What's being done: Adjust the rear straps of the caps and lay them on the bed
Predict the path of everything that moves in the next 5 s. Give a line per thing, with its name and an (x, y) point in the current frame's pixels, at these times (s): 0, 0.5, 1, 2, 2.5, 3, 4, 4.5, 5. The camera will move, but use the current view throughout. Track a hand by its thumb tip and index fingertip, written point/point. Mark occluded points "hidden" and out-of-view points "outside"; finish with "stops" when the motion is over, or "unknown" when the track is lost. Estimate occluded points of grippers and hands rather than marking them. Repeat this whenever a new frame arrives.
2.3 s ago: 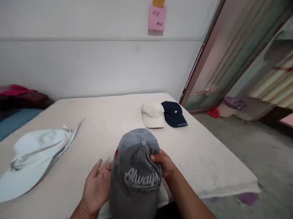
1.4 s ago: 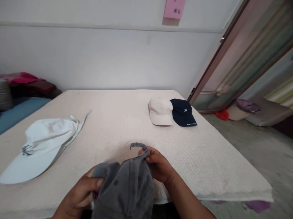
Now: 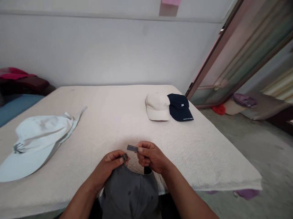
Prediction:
left hand: (126, 158)/(128, 160) (129, 151)/(130, 151) (129, 153)/(129, 153) (127, 155)/(128, 155) (128, 156)/(129, 154) (129, 156)/(130, 155) (130, 157)/(126, 159) (129, 157)/(126, 157) (130, 158)/(127, 160)
right hand: (139, 149)/(142, 151) (135, 151)/(136, 154) (136, 149)/(139, 152) (133, 153)/(134, 156) (133, 155)/(134, 156) (133, 156)/(135, 158) (132, 158)/(131, 158) (133, 154)/(132, 157) (132, 152)/(134, 155)

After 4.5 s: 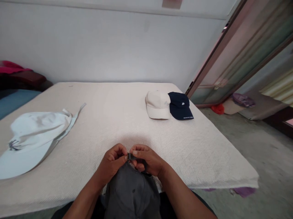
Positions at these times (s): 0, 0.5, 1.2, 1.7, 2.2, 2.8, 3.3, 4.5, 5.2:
left hand: (129, 155)/(125, 155) (130, 156)/(127, 158) (128, 154)/(127, 157) (127, 155)/(125, 158) (128, 155)/(124, 160) (129, 156)/(127, 152) (132, 155)/(132, 156) (137, 159)/(137, 160) (138, 160)/(137, 161)
right hand: (133, 152)/(132, 155) (132, 151)/(134, 153) (132, 157)/(131, 155) (132, 156)/(126, 152) (133, 157)/(125, 152) (133, 154)/(132, 152) (136, 149)/(137, 146) (137, 160)/(135, 157) (139, 159)/(138, 157)

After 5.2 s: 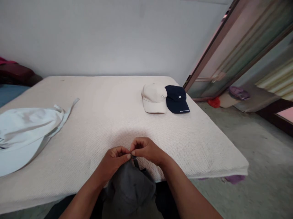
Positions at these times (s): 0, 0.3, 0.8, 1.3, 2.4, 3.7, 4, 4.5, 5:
right hand: (133, 154)/(132, 152) (133, 153)/(132, 151) (132, 152)/(131, 150) (131, 152)/(129, 151) (130, 159)/(126, 153) (128, 161)/(125, 153) (128, 159)/(125, 153) (130, 155)/(128, 150) (130, 156)/(128, 151)

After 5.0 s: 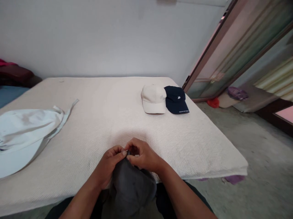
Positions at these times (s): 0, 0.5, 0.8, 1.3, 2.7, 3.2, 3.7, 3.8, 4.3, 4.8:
left hand: (127, 151)/(125, 154) (127, 150)/(124, 156) (125, 150)/(123, 156) (121, 146)/(120, 150) (125, 151)/(124, 150) (126, 150)/(124, 148) (124, 152)/(123, 151) (124, 153)/(122, 152) (122, 157)/(119, 155) (126, 156)/(122, 156)
right hand: (130, 157)/(127, 152) (128, 159)/(127, 153) (129, 159)/(126, 152) (128, 155)/(130, 155) (128, 154)/(127, 146) (127, 152)/(127, 147) (125, 157)/(124, 148) (125, 157)/(124, 149) (125, 159)/(122, 153) (127, 159)/(125, 152)

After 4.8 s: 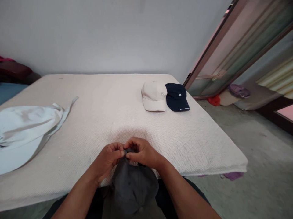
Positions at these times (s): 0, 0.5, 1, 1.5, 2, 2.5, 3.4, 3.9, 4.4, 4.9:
gray "Always" baseball cap: (135, 187) (136, 187) (137, 187) (137, 187) (137, 186) (137, 186) (140, 181) stops
left hand: (126, 153)/(122, 153) (128, 153)/(127, 152) (128, 152)/(126, 152) (128, 154)/(128, 153) (128, 152)/(125, 155) (128, 153)/(126, 153) (129, 144)/(127, 147) (131, 145)/(128, 147) (126, 145)/(128, 145) (126, 144)/(127, 146)
right hand: (127, 156)/(126, 149) (130, 156)/(126, 150) (132, 156)/(128, 151) (133, 154)/(127, 150) (134, 152)/(129, 149) (133, 152)/(129, 149) (133, 144)/(131, 137) (133, 146)/(128, 140) (132, 144)/(132, 142) (132, 145)/(129, 139)

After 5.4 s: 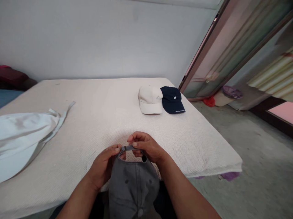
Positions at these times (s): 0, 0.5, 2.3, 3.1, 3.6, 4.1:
gray "Always" baseball cap: (134, 189) (132, 188) (120, 164) (115, 155) (108, 148) (101, 146)
left hand: (122, 148)/(123, 154) (124, 147)/(120, 155) (96, 140)/(107, 138) (94, 151)/(90, 153) unknown
right hand: (133, 145)/(130, 141) (132, 145)/(130, 141) (132, 129)/(130, 124) (134, 125)/(132, 122) (131, 129)/(128, 130) (129, 137)/(124, 135)

